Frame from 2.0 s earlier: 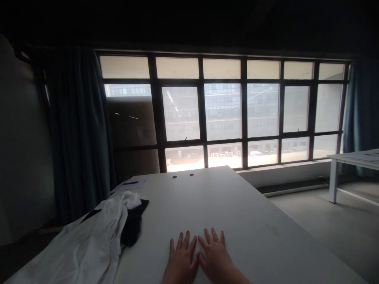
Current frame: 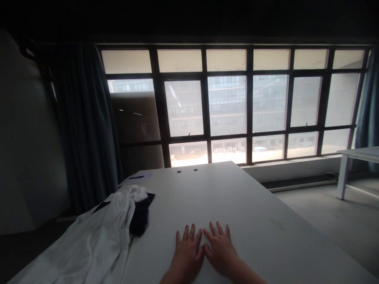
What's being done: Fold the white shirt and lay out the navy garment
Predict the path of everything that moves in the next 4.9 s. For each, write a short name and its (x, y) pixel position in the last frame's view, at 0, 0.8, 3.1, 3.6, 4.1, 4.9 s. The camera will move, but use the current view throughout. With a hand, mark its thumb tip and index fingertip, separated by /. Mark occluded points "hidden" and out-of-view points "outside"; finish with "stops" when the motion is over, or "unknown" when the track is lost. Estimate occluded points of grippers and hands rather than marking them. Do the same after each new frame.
white shirt: (98, 238) hidden (245, 246) (254, 251) (250, 241) (223, 240)
right hand: (205, 246)/(202, 230) (204, 245)/(203, 230) (285, 197)/(280, 201) (245, 228)/(247, 214) (271, 193)/(270, 186) unknown

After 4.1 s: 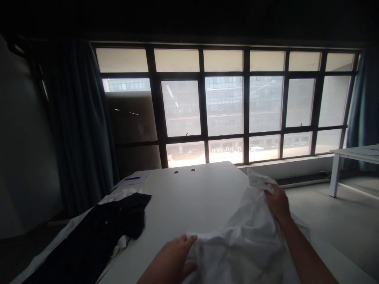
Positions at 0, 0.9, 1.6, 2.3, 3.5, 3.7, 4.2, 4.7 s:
white shirt: (246, 241) (220, 240) (206, 229) (210, 220) (202, 235) (198, 240) (201, 248) (211, 241)
left hand: (194, 269)/(199, 241) (161, 247)/(163, 227) unknown

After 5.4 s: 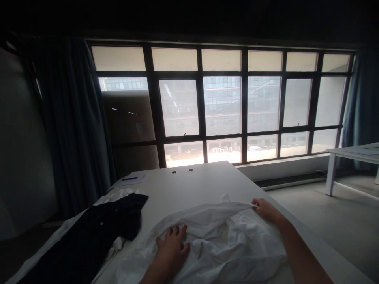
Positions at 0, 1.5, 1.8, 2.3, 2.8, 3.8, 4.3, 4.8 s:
white shirt: (210, 245) (201, 243) (200, 243) (208, 244) (209, 241) (213, 235) (213, 235) (208, 234)
left hand: (186, 245)/(186, 228) (175, 232)/(167, 222) (180, 232)/(178, 219) (187, 240)/(186, 225) (196, 248)/(194, 230) (183, 235)/(179, 223) unknown
right hand: (255, 209)/(253, 209) (237, 223)/(237, 213) (240, 221)/(235, 214) (259, 199)/(262, 195) (214, 244)/(213, 230) (258, 210)/(260, 212) (265, 213)/(263, 212) (219, 229)/(227, 221)

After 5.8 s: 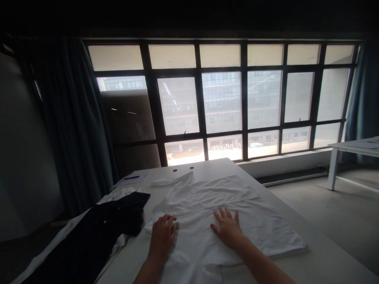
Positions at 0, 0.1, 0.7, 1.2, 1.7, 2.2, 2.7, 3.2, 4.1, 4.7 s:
left hand: (175, 226)/(178, 221) (179, 228)/(183, 222) (192, 239)/(189, 222) (189, 235)/(184, 220) unknown
right hand: (213, 224)/(214, 212) (213, 225)/(212, 213) (235, 210)/(235, 203) (243, 205)/(243, 200) (213, 226)/(214, 213) (240, 212)/(239, 205) (217, 237)/(213, 223) (241, 216)/(244, 205) (249, 210)/(251, 208) (247, 210)/(248, 204)

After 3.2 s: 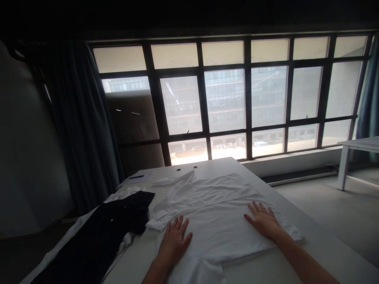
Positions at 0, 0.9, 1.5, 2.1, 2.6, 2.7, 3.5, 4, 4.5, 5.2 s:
white shirt: (213, 219) (216, 223) (217, 225) (215, 225) (212, 235) (215, 240) (218, 241) (217, 241) (219, 241) (215, 237)
left hand: (191, 234)/(188, 220) (187, 228)/(190, 223) (191, 232)/(187, 220) (190, 232)/(185, 219) (186, 241)/(182, 242) (188, 239)/(186, 239) (180, 244)/(176, 226) (193, 237)/(189, 221) unknown
right hand: (246, 217)/(249, 205) (255, 211)/(257, 208) (253, 211)/(254, 204) (232, 223)/(231, 210) (240, 230)/(246, 233) (234, 231)/(240, 234) (248, 217)/(252, 216) (233, 220)/(233, 208) (259, 209)/(260, 200) (248, 220)/(249, 216)

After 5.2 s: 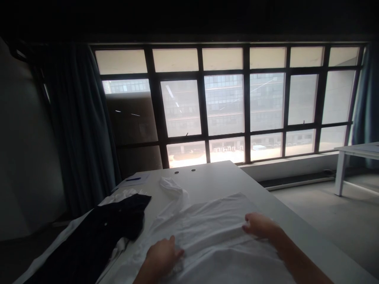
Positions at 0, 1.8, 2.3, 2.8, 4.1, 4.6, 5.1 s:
white shirt: (212, 243) (215, 229) (210, 227) (209, 223) (210, 221) stops
left hand: (180, 250)/(174, 244) (181, 236)/(175, 222) (178, 234)/(169, 221) (175, 232)/(166, 220) (168, 229)/(164, 220) unknown
right hand: (245, 225)/(247, 221) (261, 213)/(260, 206) (224, 233)/(227, 219) (243, 221)/(241, 210) (242, 219)/(245, 209) unknown

